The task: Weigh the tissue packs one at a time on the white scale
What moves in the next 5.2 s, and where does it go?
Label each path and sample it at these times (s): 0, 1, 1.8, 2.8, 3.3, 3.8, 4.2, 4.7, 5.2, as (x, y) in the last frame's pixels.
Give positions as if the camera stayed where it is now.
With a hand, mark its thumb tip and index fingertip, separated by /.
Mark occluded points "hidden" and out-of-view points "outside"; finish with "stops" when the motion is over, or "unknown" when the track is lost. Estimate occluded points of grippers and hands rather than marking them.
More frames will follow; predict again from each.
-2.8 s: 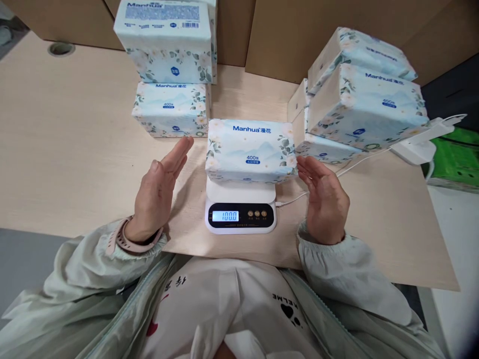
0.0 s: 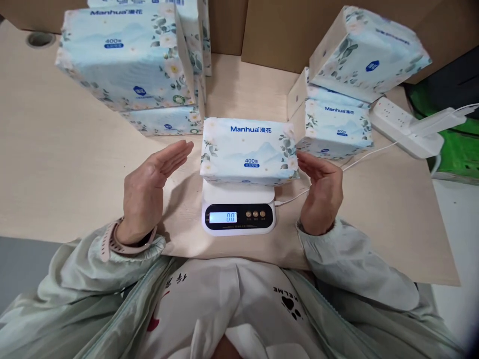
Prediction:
blue floral tissue pack: (249, 151) (249, 151) (249, 151) (251, 77) stops
blue floral tissue pack: (335, 129) (335, 129) (335, 129) (335, 129) (341, 128) (256, 159) (248, 158) stops
left hand: (152, 158)/(184, 143) (170, 163)/(189, 154) (169, 163)/(190, 154) unknown
right hand: (318, 182)/(306, 158) (322, 186)/(301, 171) (325, 187)/(307, 174) (267, 88)/(277, 54) unknown

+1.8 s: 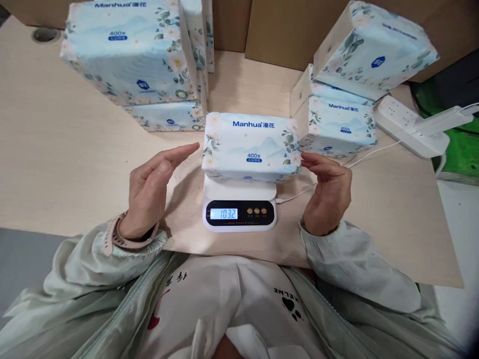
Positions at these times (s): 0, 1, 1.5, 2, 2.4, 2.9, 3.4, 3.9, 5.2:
blue floral tissue pack: (251, 147) (253, 74) stops
blue floral tissue pack: (338, 127) (338, 127) (345, 123) (258, 154) (250, 154) (250, 154) (250, 154) (250, 154) (270, 30)
right hand: (327, 183)/(309, 171) (269, 85)/(280, 50) unknown

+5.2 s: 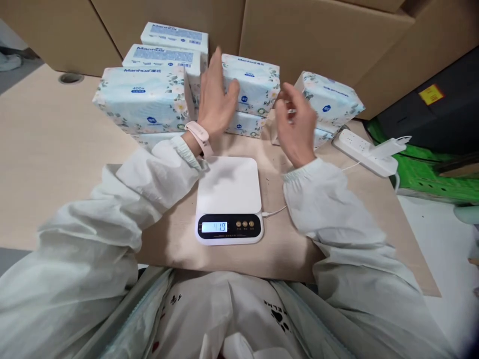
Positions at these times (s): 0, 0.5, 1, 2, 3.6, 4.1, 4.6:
blue floral tissue pack: (331, 99) (331, 98) (239, 175) (238, 176) (245, 129) (239, 136) (239, 136)
blue floral tissue pack: (322, 135) (322, 135) (322, 135) (322, 135) (322, 135) (310, 129) (244, 178)
left hand: (233, 82)/(227, 47) (313, 62)/(331, 82) (179, 204)/(197, 181) (151, 170)/(179, 174) (241, 128)/(233, 104) (317, 92)/(322, 103) (193, 212)/(212, 175)
right hand: (276, 98)/(276, 85) (383, 83)/(338, 82) (267, 205)/(271, 165) (296, 198)/(287, 169) (272, 133)/(265, 124) (344, 117)/(326, 119) unknown

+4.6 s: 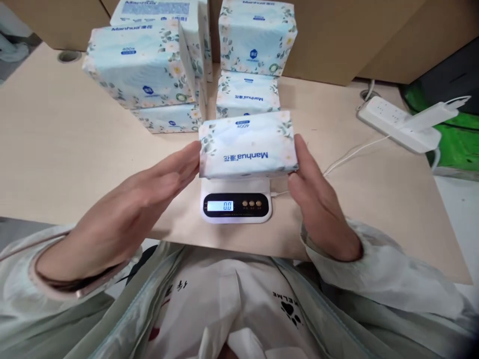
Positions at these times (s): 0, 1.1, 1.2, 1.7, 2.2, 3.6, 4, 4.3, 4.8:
blue floral tissue pack: (141, 65) (141, 65) (141, 65) (141, 65) (141, 65) (141, 65) (216, 110) (235, 148) (234, 145)
blue floral tissue pack: (248, 146) (258, 58) stops
left hand: (190, 183)/(212, 144) (145, 140)/(178, 140) (144, 140)/(178, 141) (157, 142)/(174, 166) (153, 153)/(167, 177) unknown

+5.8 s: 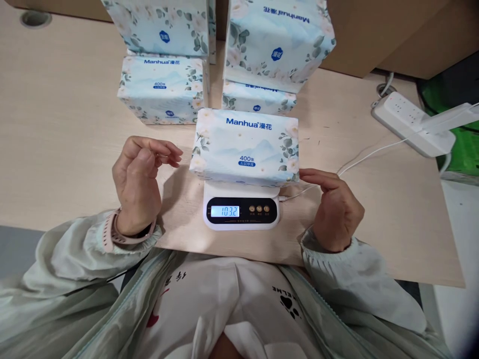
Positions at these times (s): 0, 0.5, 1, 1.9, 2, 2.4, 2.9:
blue floral tissue pack: (245, 147) (249, 148) (356, 118) (346, 109) stops
blue floral tissue pack: (163, 90) (163, 90) (163, 90) (164, 88) (167, 78) (256, 145) (373, 25)
left hand: (155, 145)/(167, 156) (201, 141)/(212, 140) (338, 118)/(346, 118) (27, 51)/(127, 83) (27, 47)/(125, 71) (179, 127)/(200, 120) (141, 131)/(163, 154)
right hand: (327, 192)/(302, 180) (275, 201)/(301, 148) (360, 129)/(383, 111) unknown

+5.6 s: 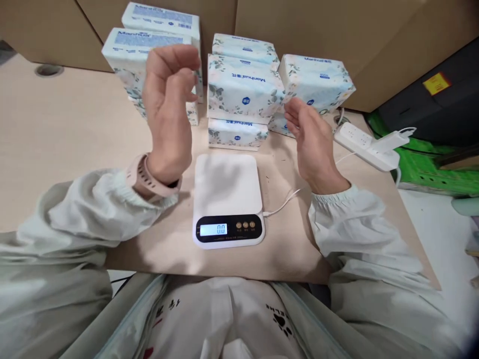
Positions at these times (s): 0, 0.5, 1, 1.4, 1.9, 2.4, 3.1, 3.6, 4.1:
blue floral tissue pack: (245, 89) (237, 138) (234, 166) (234, 166) (234, 166) (234, 166) (234, 166) (243, 163) (313, 146)
left hand: (195, 83)/(201, 65) (180, 197)/(178, 147) (155, 179)/(168, 181) (147, 179)/(151, 195) (146, 177)/(150, 196) (146, 175)/(148, 197) (145, 176)/(157, 191) (191, 180)/(204, 167) (309, 159)/(307, 140)
right hand: (301, 100)/(288, 102) (279, 205)/(287, 144) (305, 204)/(298, 183) (298, 202)/(284, 189) (297, 203)/(282, 190) (298, 204)/(282, 192) (306, 202)/(285, 192) (278, 205)/(285, 167) (319, 159)/(340, 145)

